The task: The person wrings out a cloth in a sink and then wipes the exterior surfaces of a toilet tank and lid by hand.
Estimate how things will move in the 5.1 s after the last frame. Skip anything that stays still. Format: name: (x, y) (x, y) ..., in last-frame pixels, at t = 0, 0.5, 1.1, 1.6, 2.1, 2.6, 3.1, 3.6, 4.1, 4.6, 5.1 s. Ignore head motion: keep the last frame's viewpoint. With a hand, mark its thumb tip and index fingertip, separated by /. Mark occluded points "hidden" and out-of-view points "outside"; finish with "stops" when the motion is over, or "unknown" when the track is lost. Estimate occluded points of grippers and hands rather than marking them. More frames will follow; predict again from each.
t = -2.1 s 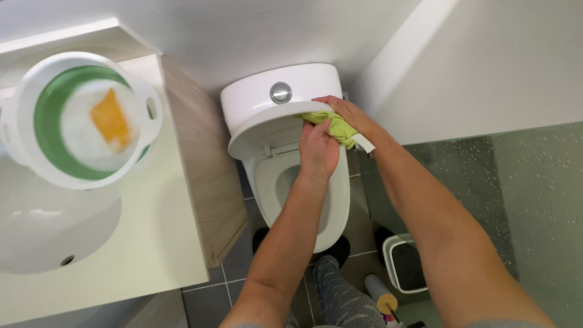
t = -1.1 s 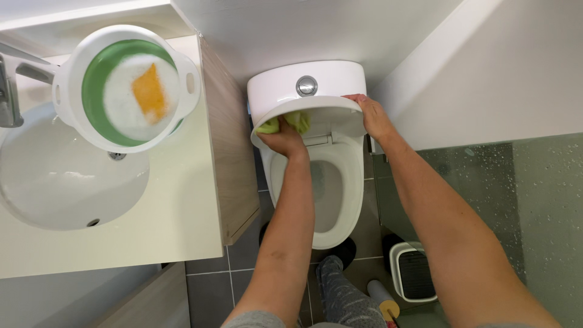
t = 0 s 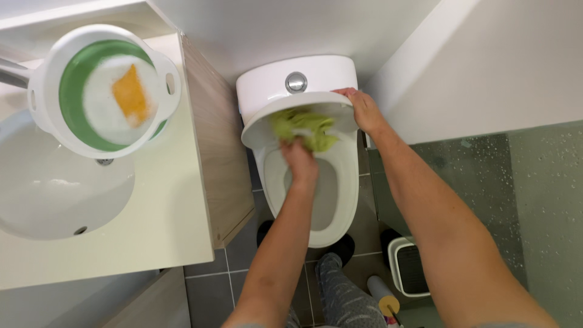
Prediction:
lime green cloth: (303, 128) (283, 116) (296, 128) (319, 120) (313, 140) (296, 142) (323, 135) (323, 137) (369, 164) (369, 159) (363, 167)
white toilet seat: (312, 192) (312, 192) (312, 192) (312, 192) (312, 192) (319, 182) (323, 189) (325, 189) (323, 185) stops
left hand: (304, 131)/(289, 123) (264, 113)/(274, 106) (274, 122)/(288, 110) (294, 115)/(311, 100) (303, 130)/(303, 127) (312, 151)/(299, 135) (337, 145)/(331, 128) (334, 148)/(333, 133) (373, 180)/(376, 167) (379, 177)/(375, 158) (373, 186)/(364, 161)
right hand: (353, 87)/(333, 91) (353, 86)/(335, 90) (358, 83)/(336, 88) (355, 79)/(334, 82) (369, 130)/(372, 119) (335, 211)/(365, 200) (356, 208)/(368, 201) (372, 208)/(368, 200) (401, 219)/(388, 204) (405, 219)/(388, 205) (402, 212)/(385, 197)

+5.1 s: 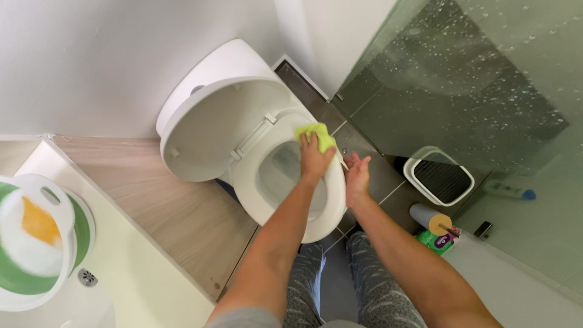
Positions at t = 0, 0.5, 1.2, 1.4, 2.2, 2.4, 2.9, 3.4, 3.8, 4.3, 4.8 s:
lime green cloth: (316, 138) (325, 159) (254, 211) (242, 190) (238, 180) (207, 207) (212, 155) (193, 183) (206, 231) (236, 256) outside
white toilet seat: (290, 179) (285, 173) (286, 189) (287, 189) (277, 184) (246, 179) (220, 154) (228, 152) (223, 151) (219, 174) (219, 174)
left hand: (336, 148)/(315, 131) (338, 176)/(326, 154) (272, 214)/(253, 206) (260, 190)/(237, 182) (245, 188)/(233, 182) (215, 211)/(195, 202) (228, 147)/(217, 139) (205, 181)/(189, 176) (180, 235)/(183, 227) (188, 266)/(215, 254) outside
right hand: (374, 156)/(354, 150) (377, 151)/(354, 143) (327, 177)/(342, 149) (331, 177)/(343, 151) (328, 148)/(318, 134) (301, 121)/(293, 125) (256, 120)/(248, 108) (251, 116)/(250, 114) (247, 104)/(258, 81) (257, 220)/(258, 224) (288, 312)/(261, 282)

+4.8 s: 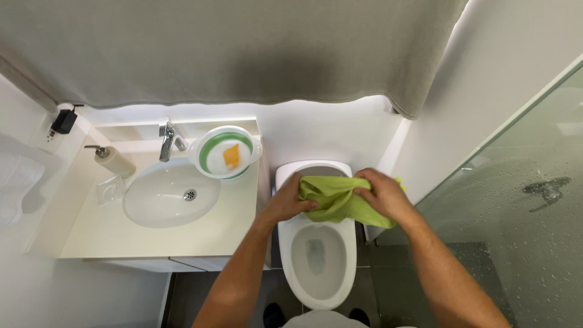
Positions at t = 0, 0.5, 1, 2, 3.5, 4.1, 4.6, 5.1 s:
lime green cloth: (344, 200) (347, 190) (350, 219) (335, 203) (319, 175) (333, 200) (330, 208) (349, 213)
white toilet seat: (316, 192) (316, 192) (316, 192) (316, 192) (316, 188) (318, 202) (316, 212) (327, 219)
left hand: (323, 204)/(307, 186) (307, 179)/(308, 180) (288, 180)/(292, 178) (277, 202)/(274, 203) (287, 175)/(286, 173) (310, 198)/(307, 197) (311, 211)/(309, 207) (310, 226)/(308, 219)
right hand: (356, 194)/(358, 183) (411, 151)/(403, 150) (373, 200)/(366, 199) (404, 188)/(404, 176) (308, 195)/(310, 177) (334, 200)/(337, 193) (331, 211)/(334, 206) (358, 215)/(356, 209)

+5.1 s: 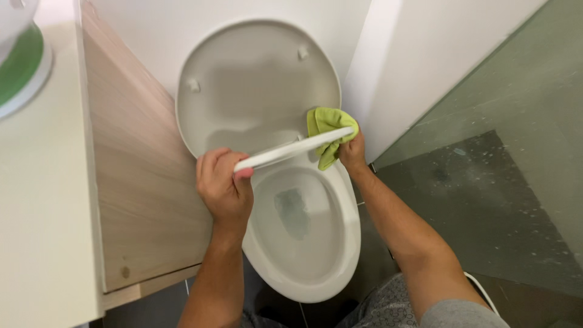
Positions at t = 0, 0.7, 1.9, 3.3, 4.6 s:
lime green cloth: (331, 131) (309, 162) (217, 173) (206, 179) (237, 165)
white toilet seat: (292, 151) (268, 191) (245, 202) (254, 180) (267, 165)
left hand: (249, 179)/(246, 162) (247, 233)/(236, 187) (207, 183)/(200, 168) (193, 186)/(192, 171) (235, 158)/(222, 168)
right hand: (347, 129)/(341, 121) (316, 163)/(318, 153) (276, 176)/(277, 161) (273, 137)/(282, 136) (268, 110)/(285, 113)

